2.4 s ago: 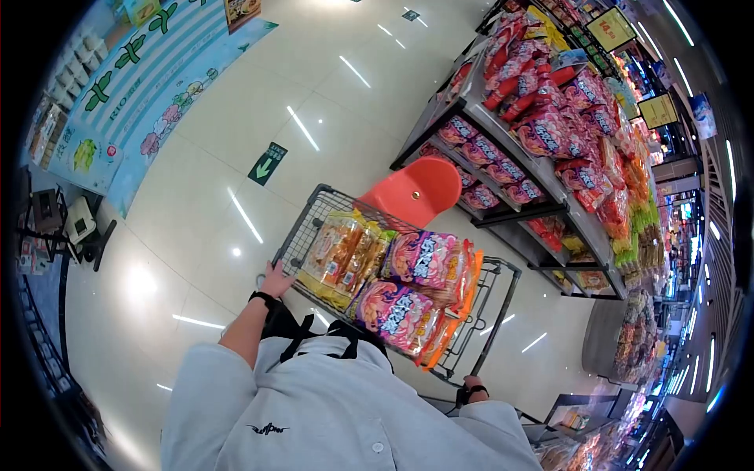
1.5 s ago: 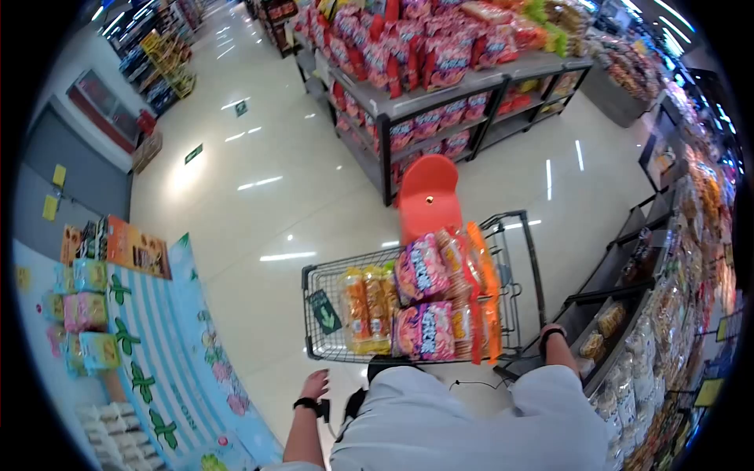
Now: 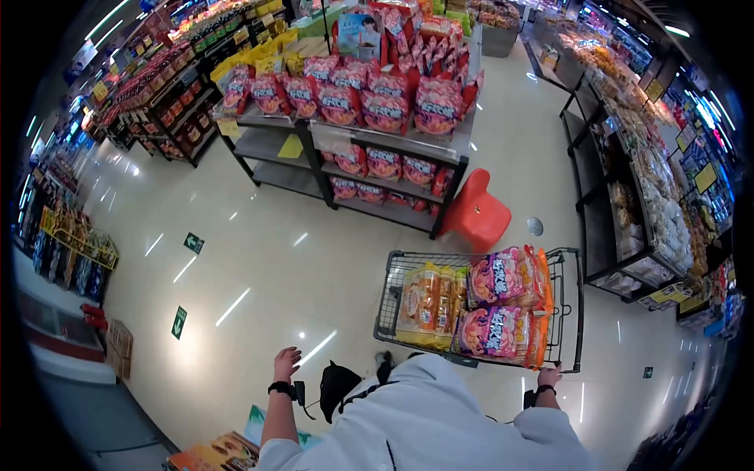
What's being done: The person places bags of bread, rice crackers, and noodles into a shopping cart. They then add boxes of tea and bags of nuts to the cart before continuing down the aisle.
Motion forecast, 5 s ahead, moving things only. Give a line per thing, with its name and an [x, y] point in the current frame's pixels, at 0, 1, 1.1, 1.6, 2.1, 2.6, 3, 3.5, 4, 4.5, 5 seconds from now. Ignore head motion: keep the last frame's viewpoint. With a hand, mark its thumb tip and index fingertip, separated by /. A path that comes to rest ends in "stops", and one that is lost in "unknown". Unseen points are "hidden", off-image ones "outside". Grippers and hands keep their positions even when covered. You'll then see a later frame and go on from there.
wire shopping cart: [477, 306] [429, 265] [430, 264] [430, 253] stops
pink noodle bag: [385, 113] [385, 113] [385, 113] [370, 142] [363, 137] [358, 198] [352, 226] [355, 225] [361, 224] [362, 214] [364, 201]
pink noodle bag: [436, 115] [436, 115] [436, 115] [419, 144] [420, 148] [392, 261] [365, 279] [355, 268] [351, 273] [356, 269] [349, 265]
left hand: [292, 348]/[296, 344] [288, 155]/[292, 155] [289, 137]/[294, 137] [325, 85]/[331, 78] [320, 82]/[324, 81] [342, 124]/[346, 126] [350, 183]/[353, 186] [360, 184]/[360, 184] [359, 182]/[359, 183] [363, 179]/[363, 180] [364, 173]/[366, 175]
right hand: [544, 366]/[562, 361] [360, 289]/[371, 286] [362, 295]/[372, 293] [368, 104]/[374, 84] [379, 95]/[382, 95] [377, 208]/[378, 212] [371, 246]/[375, 250] [355, 232]/[360, 234] [354, 213]/[359, 219] stops

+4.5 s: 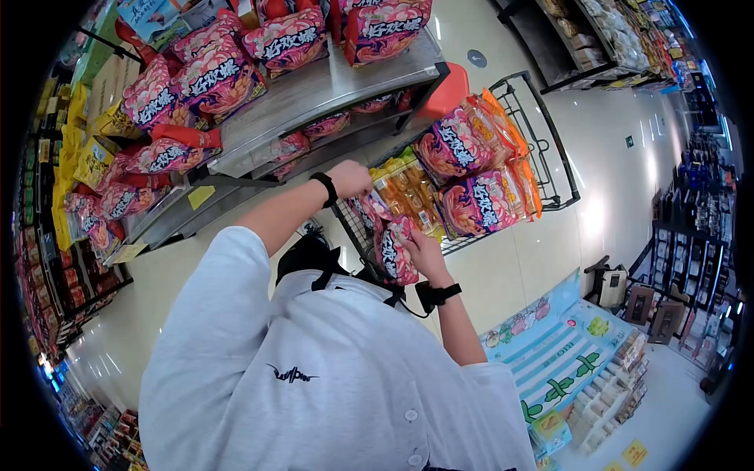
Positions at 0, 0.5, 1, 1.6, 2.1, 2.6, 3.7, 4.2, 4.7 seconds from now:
wire shopping cart: [454, 183] [454, 183] [454, 183] [454, 183] [454, 183] [454, 183] [454, 183] [445, 185] [421, 196]
pink noodle bag: [370, 207] [368, 197] [364, 200] [357, 202] [351, 197] [353, 196] [347, 208] [360, 212] [339, 223]
pink noodle bag: [396, 250] [394, 250] [397, 233] [395, 226] [385, 234] [395, 242] hidden [370, 247] [347, 283]
left hand: [360, 187]/[359, 187] [355, 179]/[356, 177] [357, 179]/[358, 177] [400, 229]/[391, 236] [358, 211]/[355, 219] [355, 192]/[354, 193] [361, 214]/[353, 221] [335, 231]/[340, 226] [310, 260]/[313, 250]
right hand: [404, 238]/[407, 235] [402, 243]/[402, 240] [403, 226]/[402, 223] [401, 231]/[397, 211] [390, 237]/[390, 213] [399, 236]/[393, 233] [377, 233]/[377, 233] [385, 263]/[392, 262] [369, 290]/[371, 282]

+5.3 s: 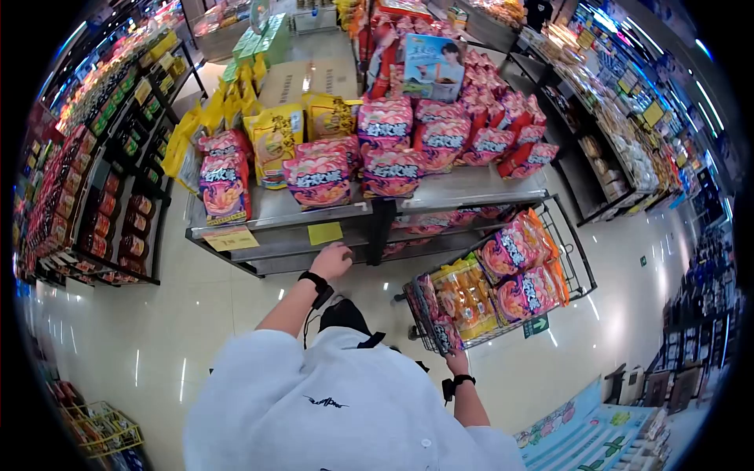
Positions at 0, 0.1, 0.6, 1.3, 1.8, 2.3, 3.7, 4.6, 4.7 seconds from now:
wire shopping cart: [495, 283] [489, 285] [467, 294] [467, 294] [467, 294] [467, 294] [463, 290] [467, 296] [467, 296]
pink noodle bag: [318, 183] [318, 183] [318, 176] [305, 186] [320, 185] [450, 282] [452, 275] stops
pink noodle bag: [326, 151] [326, 151] [326, 151] [326, 145] [436, 239] [477, 327] [472, 320] stops
left hand: [347, 257]/[347, 250] [326, 238]/[327, 229] [284, 168]/[282, 156] [293, 177]/[296, 171] [311, 158]/[316, 156] [454, 256]/[453, 258] [277, 190]/[280, 177] [257, 159]/[257, 147] [255, 155]/[256, 144]
right hand: [445, 354]/[447, 348] [442, 354]/[443, 349] [360, 191]/[359, 183] [323, 136]/[322, 138] [483, 265]/[490, 250] [503, 332]/[501, 330] [359, 292]/[359, 290] [283, 119]/[286, 120] [276, 123]/[278, 125]

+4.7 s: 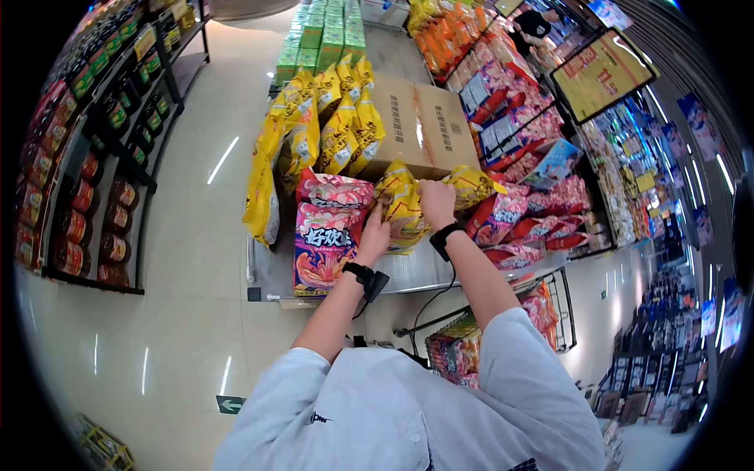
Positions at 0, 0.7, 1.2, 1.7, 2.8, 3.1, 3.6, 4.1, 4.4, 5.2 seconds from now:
wire shopping cart: [495, 336] [495, 336] [495, 336] [495, 336] [495, 336] [495, 336] [502, 334] [486, 343] [474, 357] [416, 390]
yellow noodle bag: [403, 212] [479, 295] [512, 372] [517, 369] [514, 368] [532, 366] [439, 362] stops
yellow noodle bag: hidden hidden hidden [503, 336] [525, 348] [538, 343] [428, 320] stops
left hand: [385, 221]/[377, 200] [447, 262]/[450, 236] [515, 355]/[526, 354] [501, 329]/[497, 326] [530, 337]/[533, 339] [528, 349]/[537, 345] [451, 363]/[452, 358] [402, 372]/[404, 368] [384, 391]/[390, 383] [276, 415]/[286, 401]
right hand: [422, 189]/[422, 191] [517, 308]/[520, 304] [538, 379]/[539, 374] [535, 372]/[535, 368] [526, 367]/[535, 360] [521, 374]/[524, 369] [445, 385]/[449, 371] [430, 391]/[436, 386] [407, 410]/[420, 403] [333, 443]/[349, 433]

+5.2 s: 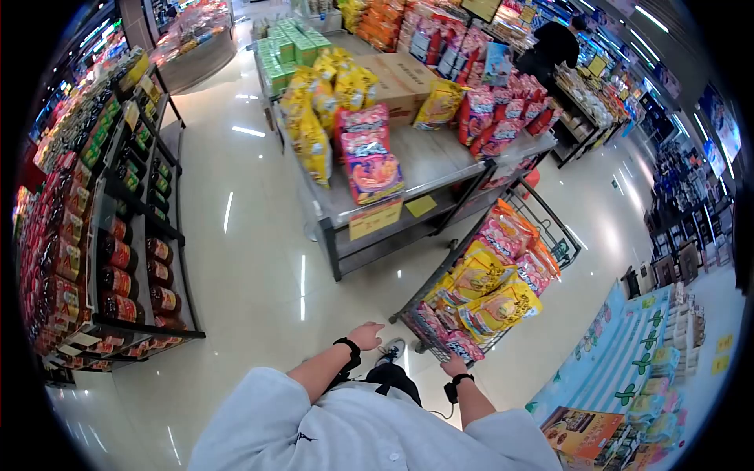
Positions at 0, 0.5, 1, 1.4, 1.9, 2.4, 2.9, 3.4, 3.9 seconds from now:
wire shopping cart: [489, 283] [454, 309] [390, 339] [352, 346] [308, 344] [273, 299] [253, 264] [264, 253] [264, 236]
left hand: [378, 339]/[382, 323] [306, 371]/[307, 359] [305, 409]/[305, 407] [268, 411]/[270, 410] [207, 385]/[211, 385] [176, 315]/[183, 314] [173, 282]/[179, 285] [170, 229]/[175, 236] [184, 175]/[190, 179]
right hand: [441, 361]/[451, 346] [378, 384]/[388, 373] [405, 395]/[403, 388] [437, 391]/[443, 379] [400, 397]/[416, 384] [324, 372]/[346, 359] [282, 322]/[303, 304] [274, 316]/[299, 309] [245, 237]/[257, 236]

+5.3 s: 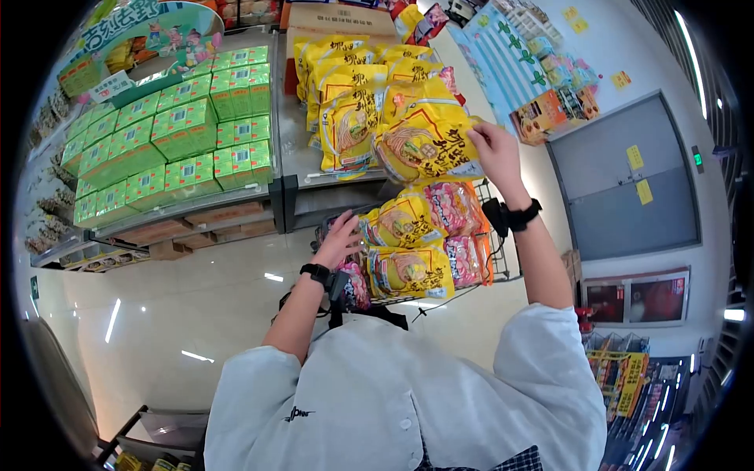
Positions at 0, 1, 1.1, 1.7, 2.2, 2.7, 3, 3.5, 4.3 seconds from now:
wire shopping cart: [418, 247] [418, 247] [418, 247] [418, 247] [418, 247] [418, 247] [418, 247] [415, 235] [396, 249]
yellow noodle bag: [426, 144] [388, 223] stops
yellow noodle bag: [463, 137] [463, 137] [463, 137] [466, 145] [437, 241] [403, 270] [389, 268] [359, 274] [359, 274]
left hand: [353, 216]/[355, 213] [374, 233]/[348, 227] [374, 231]/[349, 226] [366, 242]/[364, 248] [383, 246]/[389, 258] [391, 283]/[365, 265] [391, 275]/[365, 263] [354, 310]/[343, 298] [331, 329]/[329, 329]
right hand: [468, 131]/[470, 130] [446, 195]/[444, 188] [476, 156]/[478, 145] [498, 137]/[497, 137] [469, 217]/[469, 225] [423, 262]/[422, 266] [435, 271]/[430, 268] [493, 292]/[488, 290] [470, 282]/[467, 283]

